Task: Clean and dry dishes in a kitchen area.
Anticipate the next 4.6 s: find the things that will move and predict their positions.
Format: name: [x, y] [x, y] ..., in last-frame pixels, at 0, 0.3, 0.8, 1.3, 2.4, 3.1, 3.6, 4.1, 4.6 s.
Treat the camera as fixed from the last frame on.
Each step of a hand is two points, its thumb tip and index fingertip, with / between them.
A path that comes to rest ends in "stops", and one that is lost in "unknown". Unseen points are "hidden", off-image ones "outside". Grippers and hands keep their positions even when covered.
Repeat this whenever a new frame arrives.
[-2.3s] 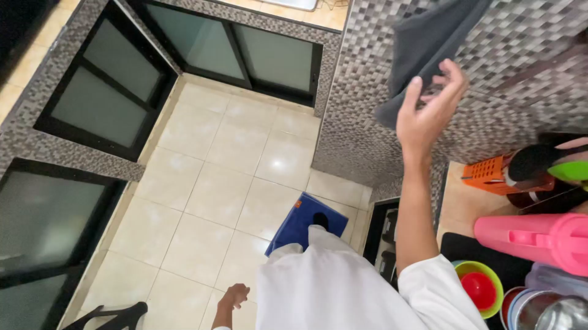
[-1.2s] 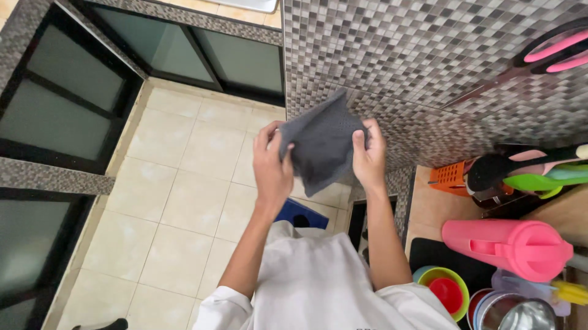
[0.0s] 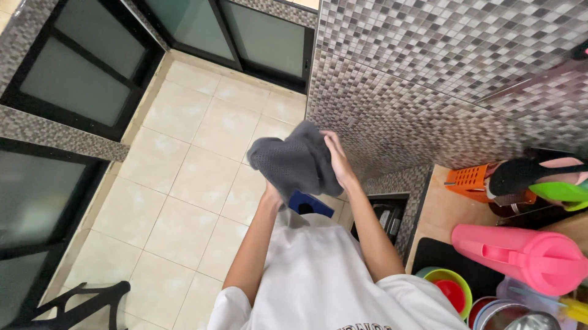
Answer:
dark gray towel: [296, 163] [289, 156] [272, 163] [318, 182] [377, 207] [360, 211] [367, 226] [353, 227] [366, 196]
left hand: [285, 156]/[298, 149] [271, 158]/[294, 145] [259, 165]/[278, 153] [327, 203]/[326, 171] [363, 180]/[374, 185] [356, 184]/[366, 189] [360, 195]/[377, 200] [337, 189]/[342, 186] [358, 191]/[345, 177]
right hand: [327, 138]/[320, 133] [279, 165]/[276, 142] [300, 168]/[291, 167] [306, 178]/[306, 172] [365, 208]/[370, 194] [362, 253]/[362, 255] [397, 228]/[390, 211] [376, 213]/[376, 215] [369, 208]/[386, 189]

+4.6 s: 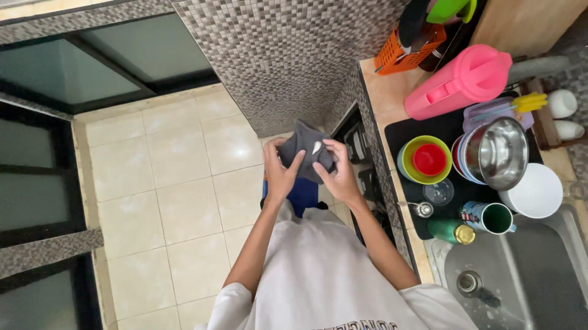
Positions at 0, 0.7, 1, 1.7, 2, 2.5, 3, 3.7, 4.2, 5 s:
dark gray towel: [307, 154] [268, 135] [237, 123] [151, 60] [168, 13] outside outside hidden hidden hidden
left hand: [302, 152]/[286, 142] [266, 127]/[263, 125] [238, 98]/[232, 97] outside outside outside outside [173, 284]/[174, 279] [191, 327]/[188, 322] outside
right hand: [315, 165]/[325, 142] [278, 127]/[279, 113] [240, 107]/[242, 94] outside outside outside outside [93, 270]/[92, 271] outside outside

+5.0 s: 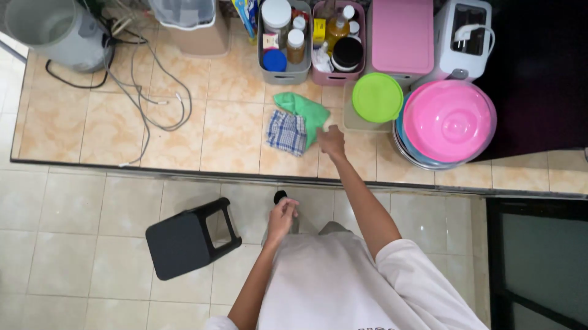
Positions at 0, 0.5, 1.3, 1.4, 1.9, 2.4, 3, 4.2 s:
green cloth: [306, 112] [291, 106] [318, 111] [336, 109] [332, 155] [332, 155] [332, 155] hidden
blue and white checkered cloth: [287, 132] [287, 132] [282, 106] [296, 99] [261, 148] [286, 174] outside outside
left hand: [292, 200]/[297, 202] [283, 158]/[287, 158] [279, 119]/[277, 107] [293, 115]/[292, 101] [237, 150]/[242, 145] [286, 175]/[282, 152] [357, 310]/[340, 322] outside
right hand: [317, 129]/[327, 131] [307, 120]/[309, 107] [312, 141]/[316, 126] [321, 131]/[327, 118] [271, 139]/[269, 138] [306, 175]/[294, 162] outside outside

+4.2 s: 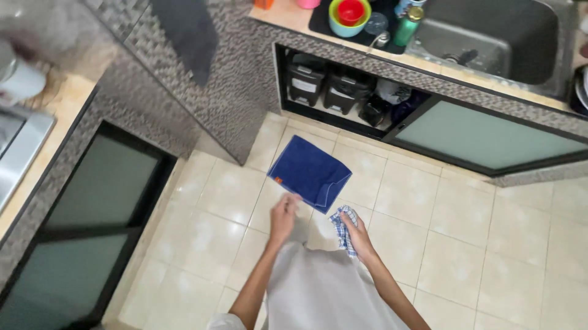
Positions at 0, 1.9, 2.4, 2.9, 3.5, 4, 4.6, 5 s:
dark gray towel: [187, 35] hidden [112, 38] [114, 24] [261, 111] [300, 116] [324, 108] [357, 127]
blue and white checkered cloth: [345, 228] [378, 91] [362, 90] [350, 96] [329, 86] outside outside outside
right hand: [343, 213]/[338, 212] [374, 86]/[369, 90] [356, 84]/[351, 89] [342, 90]/[336, 94] [325, 77]/[325, 80] [289, 24]/[274, 3] [339, 99]/[336, 94] [391, 125]/[390, 117]

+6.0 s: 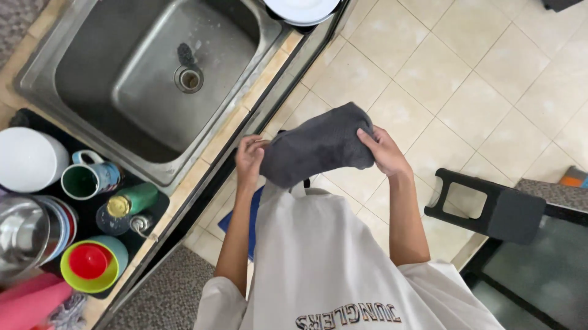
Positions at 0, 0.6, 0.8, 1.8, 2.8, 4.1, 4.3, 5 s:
dark gray towel: [317, 145] [380, 122] [380, 115] [326, 84] [341, 96] [298, 109] [287, 117] [269, 130]
left hand: [266, 151]/[268, 144] [340, 109]/[344, 113] [344, 102]/[349, 102] [307, 128]/[281, 110] [324, 98]/[317, 103] [271, 112]/[258, 110] [257, 120]/[244, 118] [261, 142]/[241, 136]
right hand: [356, 134]/[349, 134] [422, 100]/[414, 100] [421, 101]/[417, 101] [377, 63]/[373, 47] [353, 130]/[342, 116] [310, 73]/[311, 67] [306, 70]/[309, 75] [277, 116]/[267, 101]

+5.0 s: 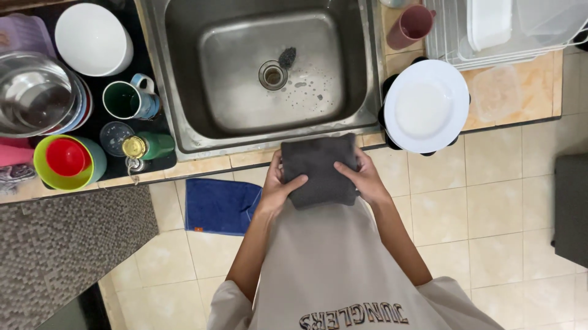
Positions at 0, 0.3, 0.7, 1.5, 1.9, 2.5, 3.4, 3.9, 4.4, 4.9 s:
dark gray towel: [319, 171] [330, 185] [345, 188] [452, 173] [459, 163] [455, 148] [417, 155] [345, 123] [291, 101] [302, 82]
white plate: [426, 106] [426, 106] [426, 106] [420, 126] [426, 127] [359, 110] [247, 80] [264, 86] [286, 104] [295, 104]
left hand: [307, 175]/[295, 154] [298, 187]/[306, 184] [329, 183]/[328, 164] [395, 109]/[378, 97] [403, 104]/[393, 104] [323, 107]/[323, 103] [219, 83]/[216, 76] [234, 95]/[235, 91] [250, 118]/[262, 115] [254, 116]/[267, 119]
right hand: [334, 166]/[336, 147] [356, 174]/[358, 179] [383, 209]/[364, 203] [457, 171]/[464, 152] [471, 156]/[472, 142] [477, 144]/[465, 133] [435, 153]/[435, 137] [351, 124]/[363, 106] [304, 115]/[272, 106] [305, 109]/[278, 94]

